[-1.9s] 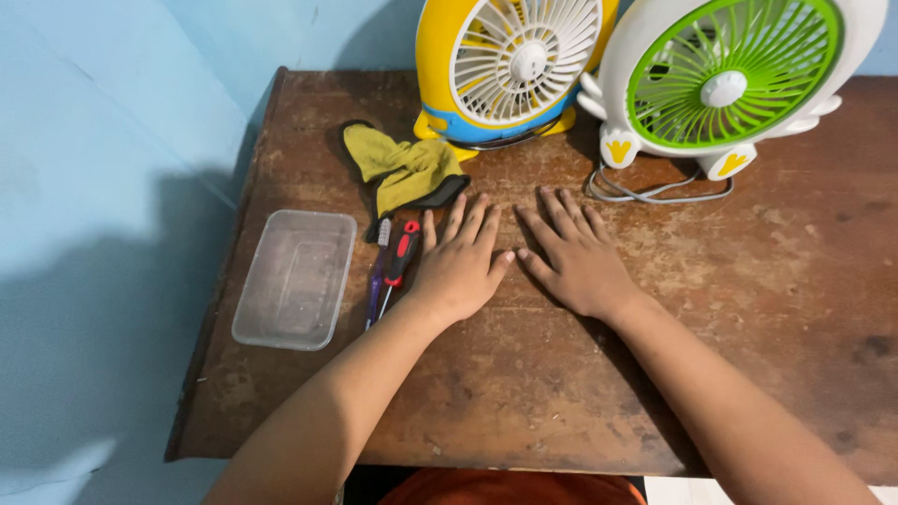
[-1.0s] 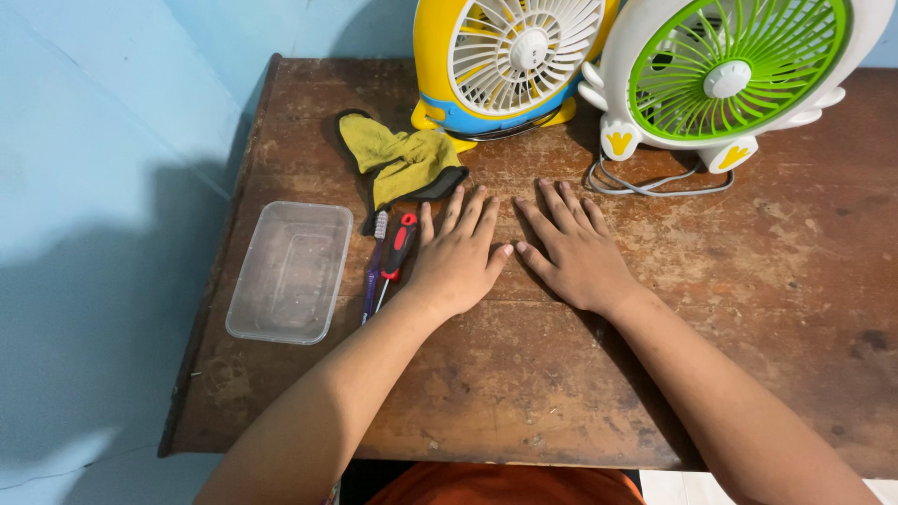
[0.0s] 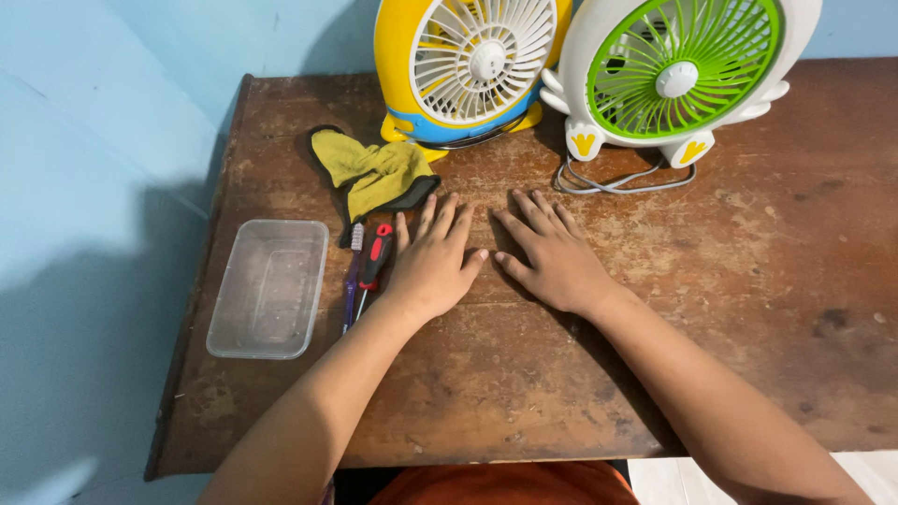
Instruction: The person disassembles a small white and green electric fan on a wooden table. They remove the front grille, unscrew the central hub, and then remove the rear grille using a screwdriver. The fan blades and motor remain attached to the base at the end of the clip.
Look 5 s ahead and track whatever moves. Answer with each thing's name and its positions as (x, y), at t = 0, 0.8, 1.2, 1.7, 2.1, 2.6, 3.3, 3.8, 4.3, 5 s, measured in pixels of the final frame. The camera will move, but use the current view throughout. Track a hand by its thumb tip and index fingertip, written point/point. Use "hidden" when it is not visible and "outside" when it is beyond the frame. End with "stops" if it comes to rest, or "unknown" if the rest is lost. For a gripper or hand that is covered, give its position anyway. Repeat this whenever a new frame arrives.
white duck-shaped fan body: (683, 66) (683, 66) (683, 66) (684, 60) (677, 81) (682, 93) (592, 163) (548, 191) (523, 257) (510, 272)
green round fan grille: (682, 70) (682, 70) (682, 70) (683, 77) (672, 104) (670, 133) (593, 187) (553, 205) (525, 247) (510, 262)
white round hub knob: (676, 80) (676, 80) (676, 80) (680, 91) (667, 118) (666, 147) (591, 206) (559, 218) (528, 238) (510, 252)
left hand: (483, 252)/(467, 204) (561, 184)/(552, 128) (602, 123)/(600, 52) (610, 102)/(599, 14) (618, 90)/outside (606, 115)/(583, 52) (502, 187)/(474, 122) (451, 195)/(419, 149) (418, 185)/(411, 175) (411, 198)/(388, 166)
right hand: (500, 257)/(499, 208) (596, 201)/(608, 146) (709, 142)/(736, 94) (764, 96)/(834, 52) (744, 111)/(788, 74) (744, 128)/(792, 88) (680, 183)/(717, 144) (643, 198)/(657, 178) (610, 235)/(616, 188) (588, 239)/(616, 170)

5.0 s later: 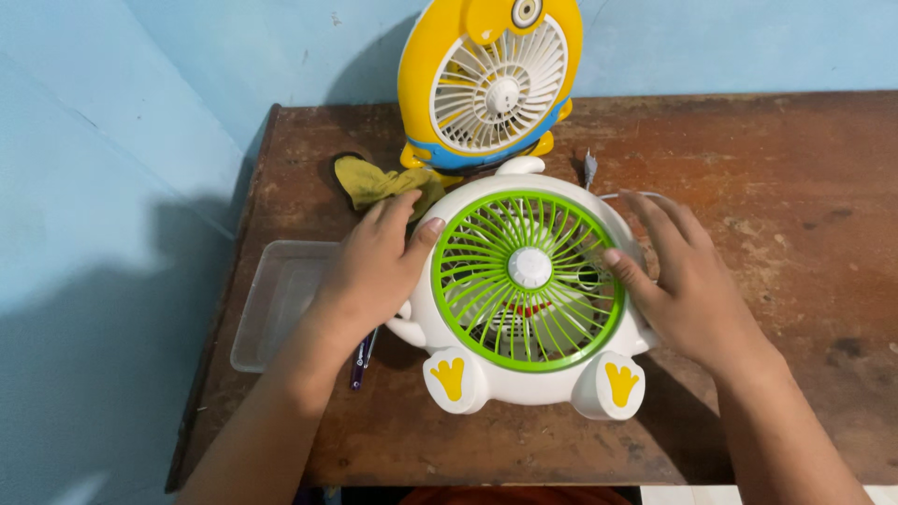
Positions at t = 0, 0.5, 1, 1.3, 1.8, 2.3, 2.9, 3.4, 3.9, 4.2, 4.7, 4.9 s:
white duck-shaped fan body: (529, 288) (526, 291) (527, 279) (525, 280) (525, 281) (528, 292) (524, 290) (519, 281) (522, 280) (515, 281) stops
green round fan grille: (529, 278) (528, 277) (528, 270) (527, 272) (527, 271) (531, 282) (526, 280) (520, 268) (522, 270) (516, 271) stops
white round hub knob: (529, 268) (528, 265) (528, 255) (528, 256) (527, 257) (532, 268) (526, 263) (519, 250) (522, 251) (515, 252) (507, 257) (510, 260)
left hand: (438, 217)/(414, 189) (514, 242)/(512, 216) (518, 262)/(517, 231) (521, 273)/(525, 233) (516, 283)/(533, 236) (528, 292)/(533, 255) (529, 291)/(514, 244) (518, 277)/(527, 239) (531, 285)/(520, 236) (507, 302)/(517, 237) (507, 304)/(495, 238) (515, 315)/(515, 239)
right hand: (605, 254)/(630, 189) (542, 258)/(531, 233) (535, 286)/(543, 220) (538, 285)/(541, 223) (539, 281)/(543, 208) (555, 290)/(537, 206) (546, 296)/(521, 203) (547, 289)/(514, 193) (541, 290)/(516, 206) (528, 282)/(521, 213) (531, 282)/(503, 209) (518, 290)/(510, 204)

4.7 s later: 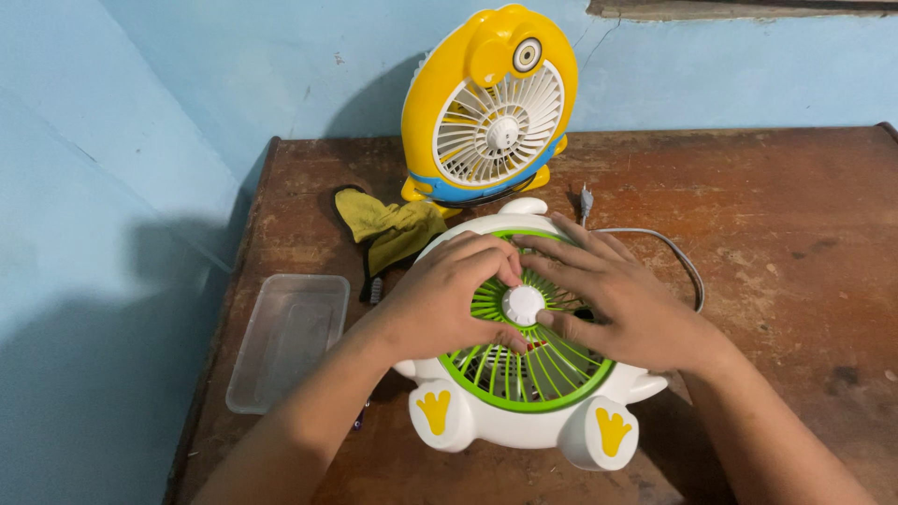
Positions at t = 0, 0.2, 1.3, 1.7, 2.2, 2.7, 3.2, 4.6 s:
white duck-shaped fan body: (522, 330) (527, 331) (527, 333) (526, 333) (525, 332) (530, 332) (536, 333) (522, 310)
white round hub knob: (523, 304) (526, 308) (526, 311) (525, 311) (537, 305) (540, 299) (572, 266) (734, 327)
left hand: (523, 354)/(511, 284) (532, 366)/(532, 287) (513, 301)/(504, 298) (492, 281)/(493, 294) (492, 280)/(493, 288) (512, 285)/(511, 273) (473, 244)/(458, 213) (713, 340)/(732, 304)
right hand: (546, 329)/(517, 253) (533, 337)/(524, 248) (563, 324)/(529, 241) (564, 319)/(534, 240) (562, 313)/(536, 236) (550, 327)/(540, 272) (578, 293)/(572, 249) (743, 356)/(753, 303)

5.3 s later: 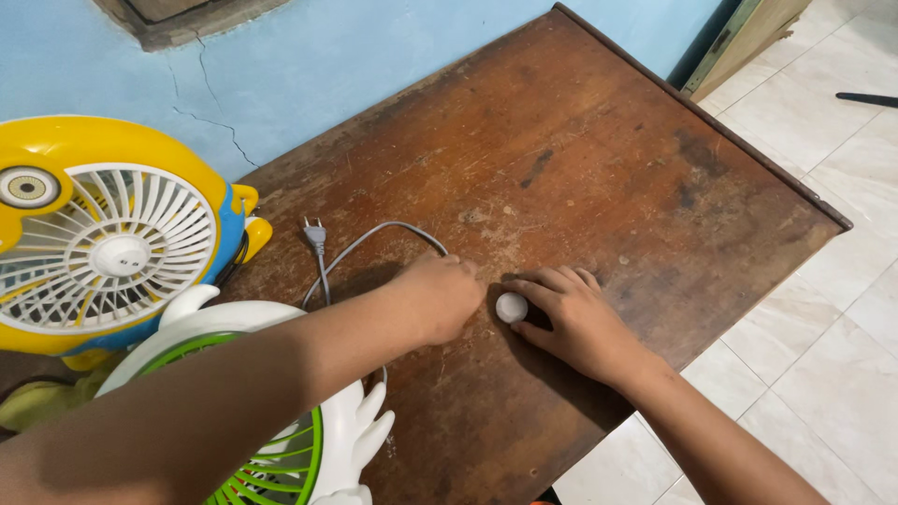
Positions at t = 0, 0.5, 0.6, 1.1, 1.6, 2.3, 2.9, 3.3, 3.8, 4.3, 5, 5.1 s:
green round fan grille: (224, 435) (224, 435) (224, 435) (224, 435) (227, 456) (229, 454) (227, 455) (240, 446) (226, 441) (236, 436) (386, 343) (407, 331)
left hand: (452, 319)/(462, 297) (458, 310)/(456, 281) (436, 312)/(434, 285) (171, 468)/(164, 418) outside outside outside outside outside outside (297, 391)/(279, 363) (321, 358)/(304, 336)
right hand: (517, 329)/(506, 285) (500, 333)/(489, 287) (488, 332)/(478, 290) (341, 409)/(314, 352) (311, 448)/(292, 395) (307, 450)/(284, 394) (312, 439)/(280, 394) (327, 435)/(291, 381) (314, 432)/(279, 382) (325, 432)/(294, 383) (473, 358)/(455, 309) (508, 317)/(502, 262)

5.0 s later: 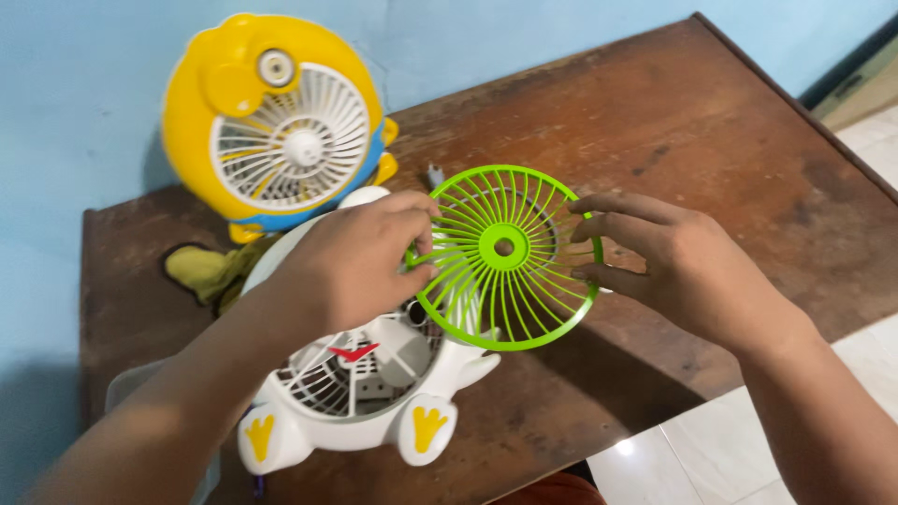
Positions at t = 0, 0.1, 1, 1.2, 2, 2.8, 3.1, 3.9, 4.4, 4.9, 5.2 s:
green round fan grille: (505, 254) (523, 250) (605, 253) (629, 258) (635, 266) stops
white round hub knob: (604, 277) (604, 277) (691, 253) (672, 258) hidden (654, 281) stops
red and black screwdriver: hidden hidden hidden hidden hidden hidden hidden (161, 438) (194, 398) (86, 443) (20, 418)
left hand: (427, 274)/(416, 248) (447, 255)/(436, 234) (559, 237)/(552, 221) (571, 248)/(572, 232) (552, 245)/(553, 231) (268, 385)/(254, 324) (254, 409)/(228, 348) (264, 471)/(256, 449) (294, 401)/(267, 359) (217, 407)/(192, 355) (164, 398)/(166, 316)
right hand: (586, 279)/(580, 230) (623, 251)/(629, 200) (687, 276)/(703, 241) (670, 281)/(683, 244) (631, 278)/(638, 238) (429, 340)/(406, 277) (401, 362)/(367, 301) outside/(195, 472) (246, 503)/(212, 452) outside/(206, 455) (346, 435)/(284, 396)

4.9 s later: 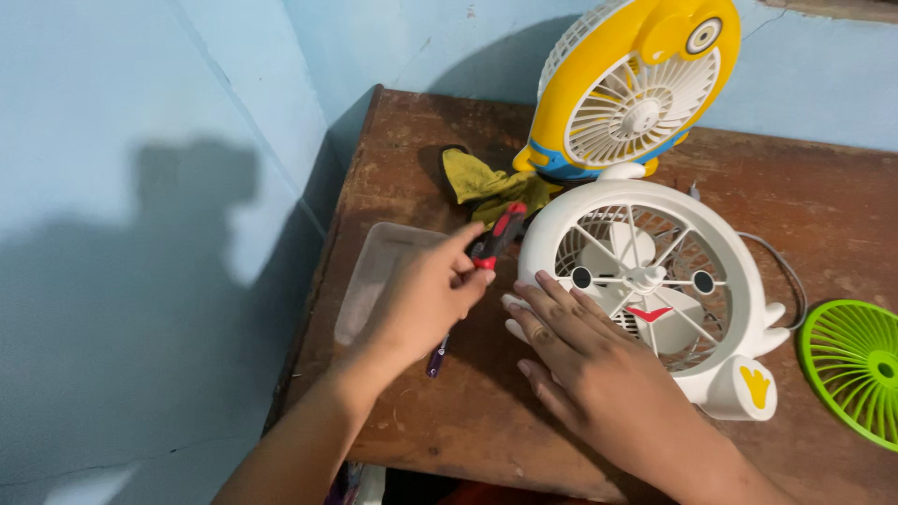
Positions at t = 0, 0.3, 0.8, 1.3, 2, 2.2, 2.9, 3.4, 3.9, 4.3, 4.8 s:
red and black screwdriver: (492, 247) (549, 200) (672, 142) (727, 147) (717, 159) (700, 187) (749, 177) (725, 159) (708, 171) (692, 180) (691, 179)
left hand: (488, 279)/(480, 226) (515, 247)/(517, 183) (615, 169)/(634, 133) (687, 187)/(680, 134) (695, 193)/(681, 153) (699, 204)/(678, 154) (724, 133)/(739, 129) (713, 174)/(724, 137) (708, 176)/(693, 141) (709, 187)/(670, 167) (704, 186)/(668, 155)
right hand: (526, 369)/(513, 309) (648, 360)/(619, 298) (665, 268)/(644, 233) (646, 263)/(649, 231) (660, 292)/(643, 252) (661, 287)/(676, 260) (653, 284)/(648, 253) (661, 285)/(656, 258) (654, 288)/(638, 258) (661, 285)/(659, 257) (662, 282)/(664, 259)

